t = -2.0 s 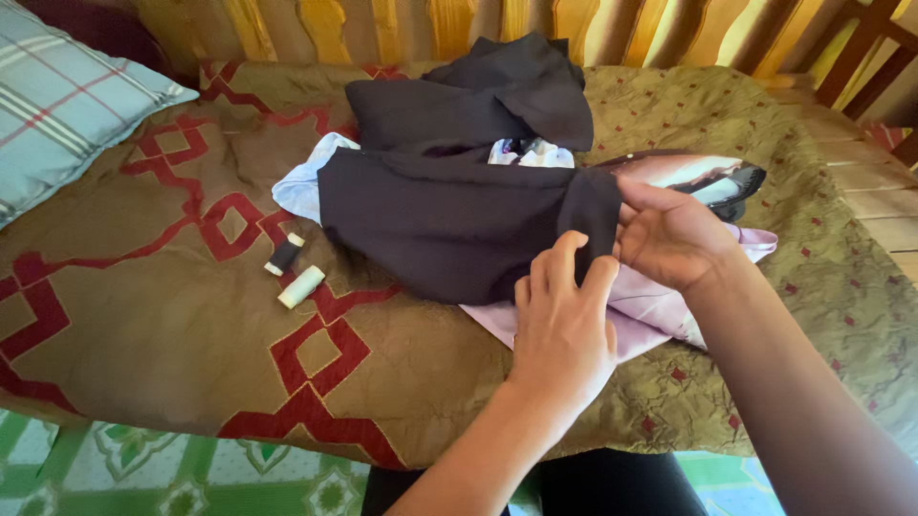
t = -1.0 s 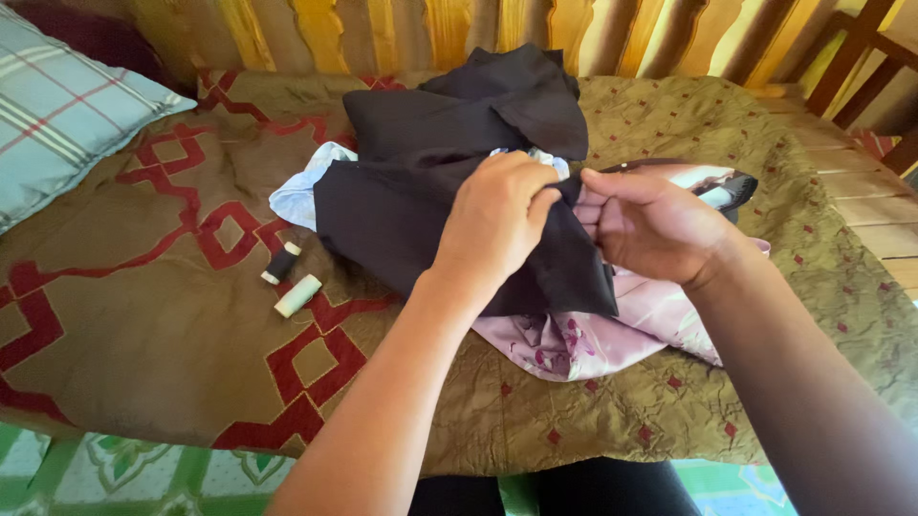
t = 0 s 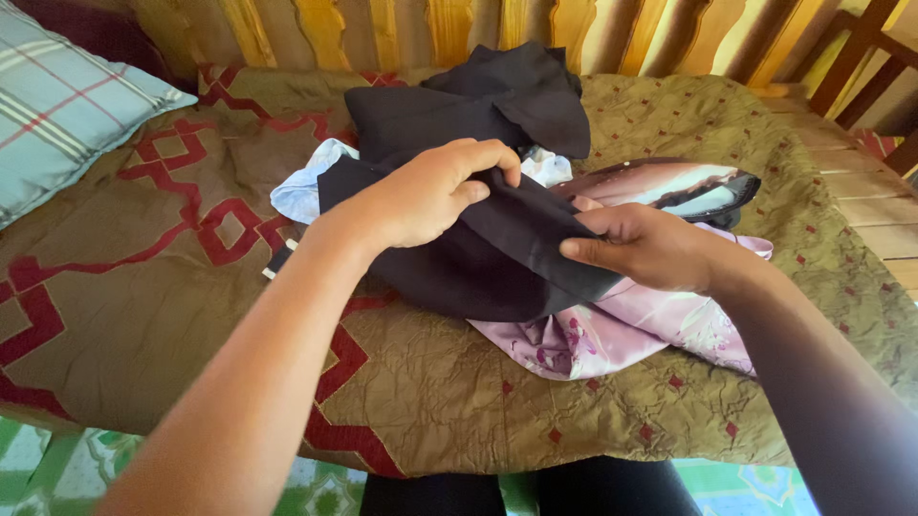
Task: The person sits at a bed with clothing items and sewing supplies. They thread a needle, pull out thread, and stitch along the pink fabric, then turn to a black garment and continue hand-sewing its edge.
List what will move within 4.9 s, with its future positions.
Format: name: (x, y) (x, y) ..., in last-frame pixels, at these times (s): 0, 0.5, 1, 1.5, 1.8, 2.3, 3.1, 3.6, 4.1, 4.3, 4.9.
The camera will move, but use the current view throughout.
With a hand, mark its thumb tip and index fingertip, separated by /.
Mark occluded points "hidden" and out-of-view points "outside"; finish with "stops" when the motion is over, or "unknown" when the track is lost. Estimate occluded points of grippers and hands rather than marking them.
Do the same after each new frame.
black garment: (480, 236) (480, 242) (469, 217) (473, 203) (469, 186) (475, 197) (472, 250) (481, 247) (490, 261) (487, 260) (477, 221)
left hand: (492, 193)/(516, 180) (472, 228)/(486, 202) (484, 183)/(473, 146) (472, 139)/(461, 100) (463, 96)/(456, 58) (448, 106)/(431, 53) (481, 207)/(476, 151) (487, 189)/(474, 151) (538, 202)/(531, 163) (537, 202)/(526, 164) (363, 217)/(366, 203)
right hand: (564, 253)/(551, 261) (569, 272)/(572, 259) (599, 211)/(621, 207) (608, 166)/(591, 147) (601, 152)/(565, 146) (598, 176)/(563, 171) (615, 253)/(599, 243) (619, 251)/(608, 231) (564, 162)/(552, 156) (564, 156)/(558, 157) (649, 134)/(647, 145)

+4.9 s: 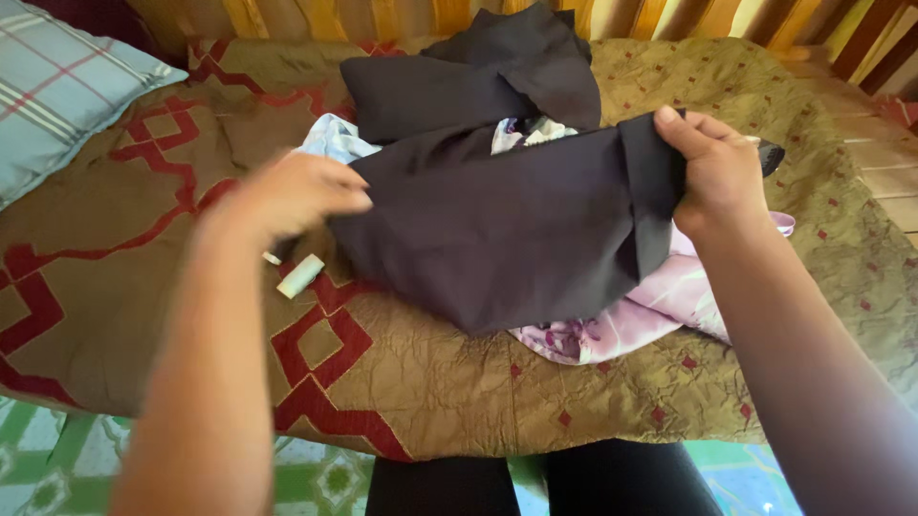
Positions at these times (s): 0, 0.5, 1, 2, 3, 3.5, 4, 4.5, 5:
black garment: (480, 208) (404, 184) (466, 186) (461, 188) stops
left hand: (361, 205)/(364, 190) (506, 161)/(510, 168) (562, 274)/(565, 287) (577, 268)/(562, 255) (550, 270)/(539, 251) (571, 294)/(575, 270) (584, 295)/(571, 266) (577, 293)/(520, 249) (586, 296)/(528, 246)
right hand: (664, 112)/(662, 125) (610, 155)/(608, 159) (571, 152)/(587, 157) (565, 142)/(565, 139) (564, 154)/(564, 150) (564, 164)/(557, 145) (560, 156)/(557, 119) (572, 150)/(563, 142) (573, 149)/(563, 135)

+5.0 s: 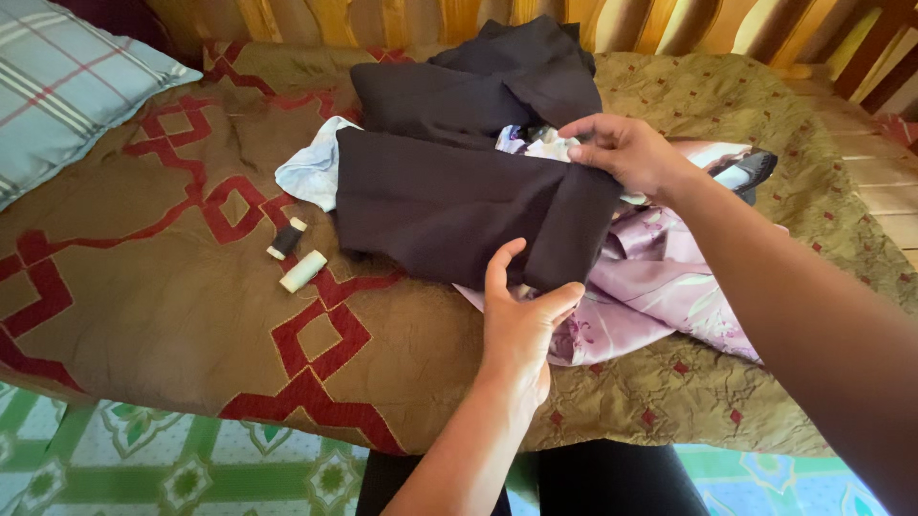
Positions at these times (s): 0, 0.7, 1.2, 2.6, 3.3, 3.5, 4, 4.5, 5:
black garment: (462, 189) (460, 194) (462, 196) (475, 218) (476, 212) (476, 212) (476, 201) stops
left hand: (581, 292)/(526, 243) (574, 270)/(555, 253) (588, 287)/(559, 266) (535, 165)/(535, 149) (553, 141)/(539, 144) (552, 139)/(531, 152) (521, 119)/(508, 137) (559, 125)/(543, 140) (551, 109)/(544, 111)
right hand: (573, 152)/(563, 138) (574, 236)/(565, 257) (611, 186)/(608, 190) (587, 154)/(580, 157) (594, 157)/(584, 159) (578, 171)/(567, 162) (560, 261)/(545, 240) (548, 284)/(536, 257) (556, 271)/(547, 243)

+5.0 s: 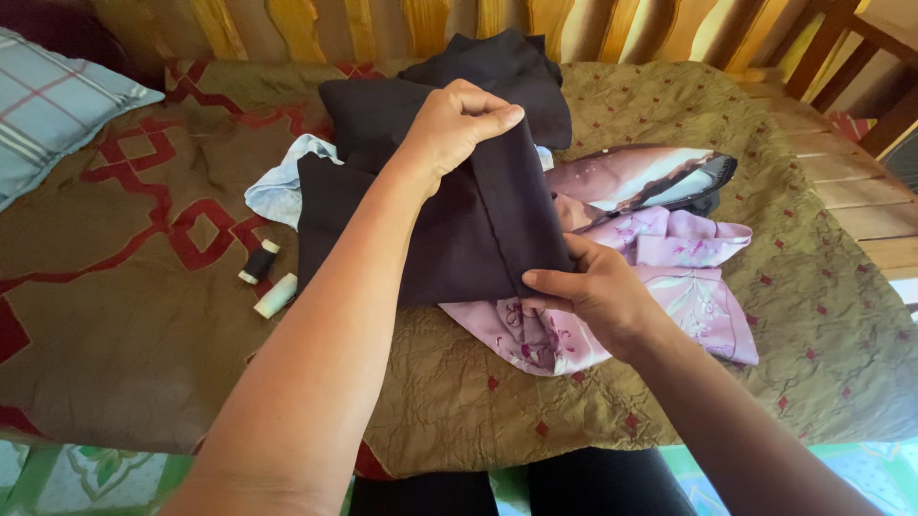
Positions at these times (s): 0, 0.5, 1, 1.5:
left hand: (517, 117)/(512, 119) (493, 138)/(497, 134) (506, 135)/(507, 134) (529, 154)/(530, 141)
right hand: (531, 276)/(521, 249) (534, 277)/(529, 258) (536, 278)/(530, 259) (555, 242)/(546, 233)

